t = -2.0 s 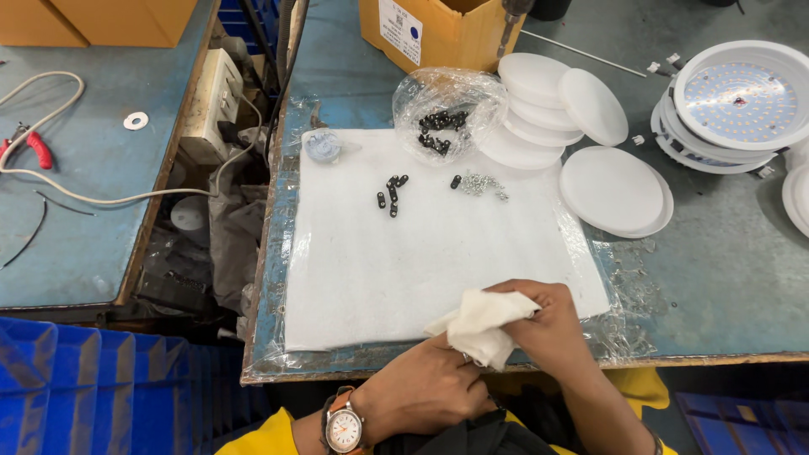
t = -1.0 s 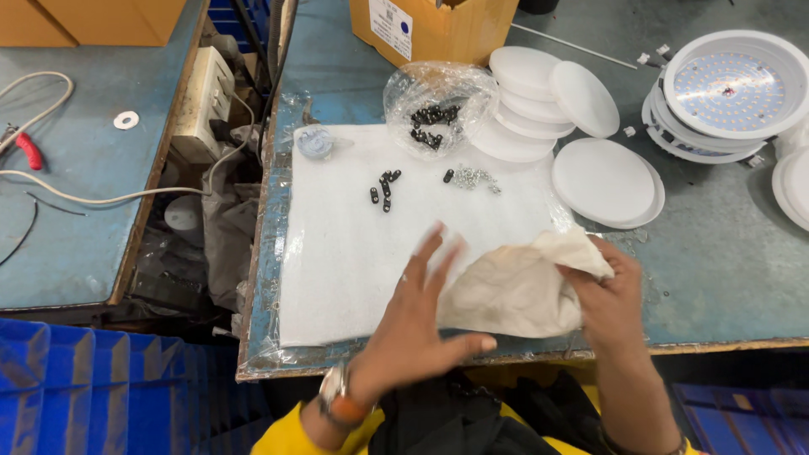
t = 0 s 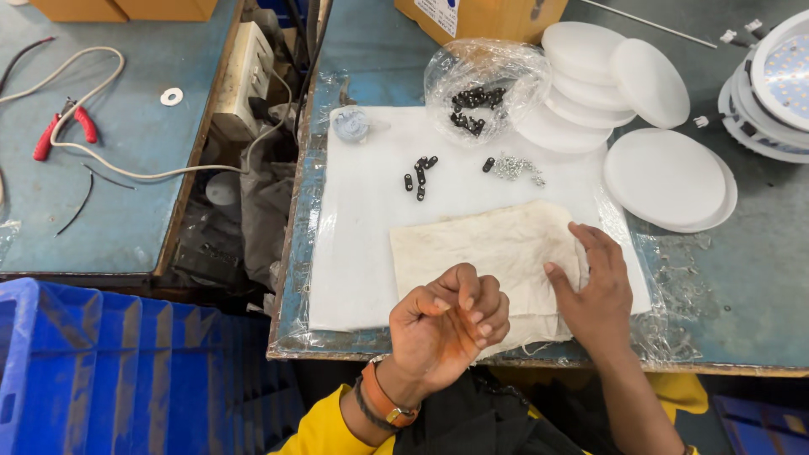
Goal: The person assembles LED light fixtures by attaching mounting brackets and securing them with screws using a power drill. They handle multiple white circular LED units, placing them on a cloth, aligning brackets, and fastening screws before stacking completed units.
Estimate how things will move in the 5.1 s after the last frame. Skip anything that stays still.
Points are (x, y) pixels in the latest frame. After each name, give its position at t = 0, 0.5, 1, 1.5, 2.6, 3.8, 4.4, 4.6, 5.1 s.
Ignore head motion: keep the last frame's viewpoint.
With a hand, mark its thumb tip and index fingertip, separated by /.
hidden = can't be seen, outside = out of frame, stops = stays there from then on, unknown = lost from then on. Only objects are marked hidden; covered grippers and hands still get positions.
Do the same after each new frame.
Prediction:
left hand: (444, 302)/(455, 309) (458, 317)/(454, 303) (467, 324)/(454, 305) (471, 327)/(457, 309) (495, 335)/(477, 324) (514, 342)/(509, 345) (492, 323)/(494, 328) (467, 292)/(477, 320) (459, 287)/(465, 312)
right hand: (548, 265)/(573, 225) (546, 270)/(562, 236) (545, 270)/(562, 236) (544, 271)/(560, 238) (545, 271)/(559, 238) (563, 292)/(581, 257) (564, 291)/(582, 255) (561, 292)/(578, 255) (557, 293)/(572, 258)

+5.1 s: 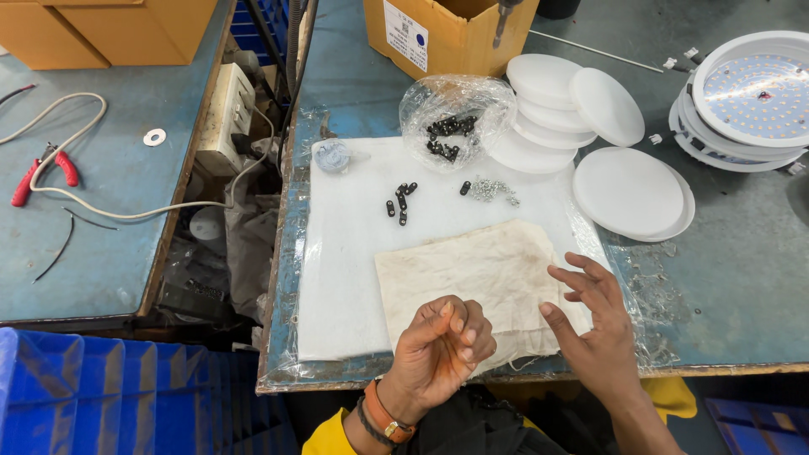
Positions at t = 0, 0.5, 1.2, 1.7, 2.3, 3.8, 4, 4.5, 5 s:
round white LED fixture: (761, 90) (761, 90) (761, 90) (774, 87) (632, 148) (474, 246) (469, 248) (504, 255) (497, 303)
round white diffuser cover: (628, 191) (628, 191) (628, 191) (628, 191) (628, 191) (622, 183) (774, 217) (765, 383) (516, 315)
left hand: (445, 306)/(452, 331) (471, 308)/(484, 301) (474, 311)/(459, 331) (471, 316)/(471, 319) (460, 177)/(488, 169) (433, 239)/(453, 230) (422, 236)/(446, 225) (449, 225)/(479, 209) (490, 284)/(486, 263)
right hand: (540, 306)/(551, 271) (538, 313)/(540, 287) (625, 246)/(641, 234) (800, 97)/outside (705, 114)/(711, 91) (645, 194)/(695, 147) (798, 252)/outside (775, 397)/(806, 371) (559, 318)/(570, 300)

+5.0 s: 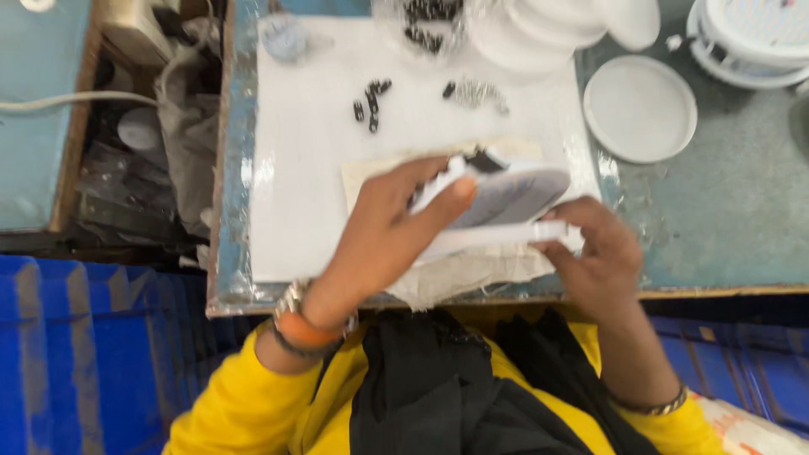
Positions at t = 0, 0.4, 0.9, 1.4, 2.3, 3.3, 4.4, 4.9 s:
round white LED fixture: (490, 196) (485, 223) (486, 221) (474, 186) (460, 149) (443, 159) (455, 239) (416, 224)
round white diffuser cover: (493, 235) (483, 259) (477, 253) (472, 206) (471, 166) (447, 180) (467, 284) (440, 266)
left hand: (471, 194)/(467, 174) (478, 314)/(458, 188) (477, 281)/(464, 189) (470, 219)/(451, 166) (446, 176)/(420, 134) (452, 185)/(434, 157) (458, 290)/(465, 180) (450, 271)/(429, 171)
right hand: (536, 238)/(551, 220) (531, 251)/(540, 235) (514, 256)/(541, 225) (486, 203)/(511, 185) (491, 193)/(494, 164) (464, 175)/(464, 144) (469, 180)/(488, 237) (458, 263)/(460, 215)

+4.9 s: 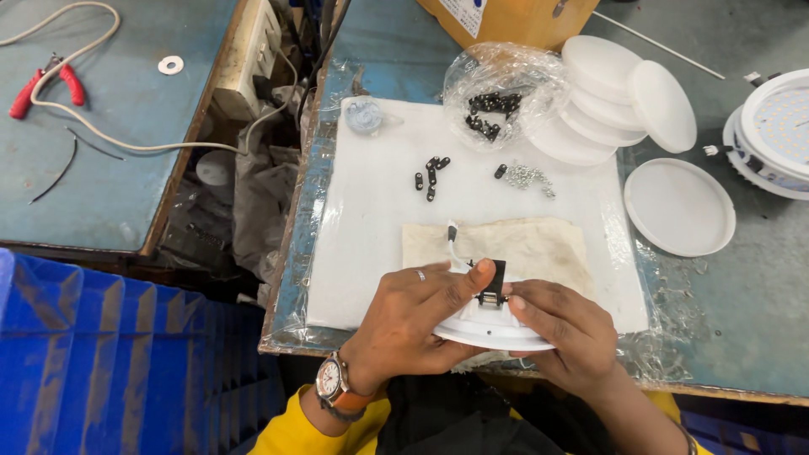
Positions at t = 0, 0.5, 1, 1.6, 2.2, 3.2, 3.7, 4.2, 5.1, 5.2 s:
round white LED fixture: (487, 310) (486, 312) (495, 314) (509, 299) (512, 306) (522, 307) (522, 295) (520, 306) (527, 300) (526, 298)
green electric screwdriver: outside outside outside outside outside outside outside outside (735, 337) (742, 342)
small silver screw: hidden hidden hidden hidden (542, 321) (543, 322) (542, 311) (549, 325) (557, 315) (560, 313)
left hand: (495, 347)/(491, 256) (494, 346)/(487, 266) (488, 345)/(493, 288) (519, 331)/(522, 251) (534, 342)/(549, 257) (544, 342)/(553, 258) (541, 326)/(552, 246) (547, 338)/(557, 260) (561, 335)/(566, 251) (565, 335)/(567, 248)
right hand: (500, 337)/(509, 294) (506, 327)/(511, 296) (572, 260)/(574, 219) (511, 159)/(512, 159) (561, 331)/(554, 321) (643, 263)/(638, 243) outside unknown

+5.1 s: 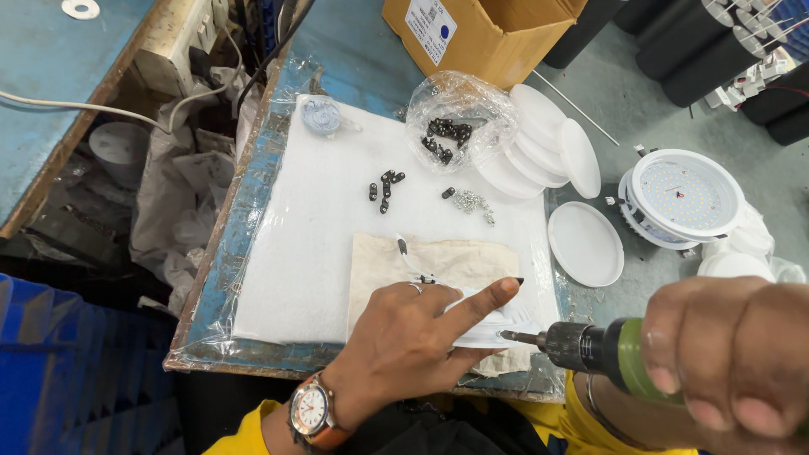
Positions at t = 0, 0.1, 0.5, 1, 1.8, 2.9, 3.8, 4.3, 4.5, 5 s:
round white LED fixture: (470, 318) (470, 317) (465, 315) (447, 276) (443, 313) (454, 313) (459, 321) (457, 318) (454, 314) (451, 312)
green electric screwdriver: (645, 358) (648, 363) (626, 358) (726, 44) (726, 44) (726, 44) (726, 44) (726, 44) (726, 44) (630, 13)
small silver screw: hidden hidden hidden hidden hidden (504, 216) (481, 341) (477, 341) (476, 334) (475, 328)
left hand: (497, 353)/(511, 275) (501, 353)/(512, 272) (494, 357)/(507, 280) (416, 289)/(397, 237) (491, 350)/(481, 265) (463, 341)/(472, 253) (472, 357)/(494, 281) (476, 356)/(499, 277) (477, 350)/(496, 272) (474, 344)/(496, 266)
right hand: (745, 421)/(779, 419) (750, 431)/(776, 430) (789, 376)/(771, 385) (536, 301)/(561, 248) (499, 307)/(500, 299) (485, 208)/(486, 207) (497, 345)/(489, 337) (495, 347)/(481, 336) (495, 342)/(484, 325) outside

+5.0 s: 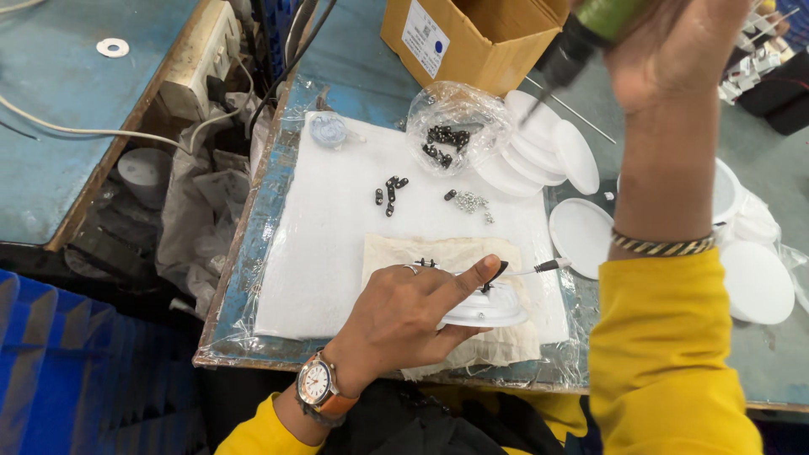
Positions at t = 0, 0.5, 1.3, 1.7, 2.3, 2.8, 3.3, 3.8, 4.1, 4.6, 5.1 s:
round white LED fixture: (458, 301) (463, 300) (460, 299) (455, 293) (417, 352) (450, 309) (431, 309) (437, 306) stops
green electric screwdriver: (604, 18) (669, 323) (661, 322) (646, 329) (674, 238) hidden hidden hidden hidden hidden hidden
small silver screw: (480, 315) (497, 314) (503, 312) hidden hidden hidden hidden hidden hidden hidden hidden
left hand: (481, 332)/(496, 253) (495, 336)/(510, 251) (508, 335)/(523, 251) (510, 331)/(524, 244) (413, 385)/(433, 370) (437, 345)/(451, 336) (395, 327)/(411, 287) (420, 301)/(435, 286) (422, 300)/(438, 285) (428, 300)/(443, 270) (430, 297)/(447, 266)
right hand: outside (771, 345)/(764, 351) (708, 362)/(730, 361) (745, 358)/(740, 377) (709, 232)/(699, 187) (505, 330)/(505, 274) (473, 356)/(469, 336) (460, 294)/(455, 288) (450, 288)/(458, 291) (452, 299)/(453, 295) (458, 300)/(452, 295)

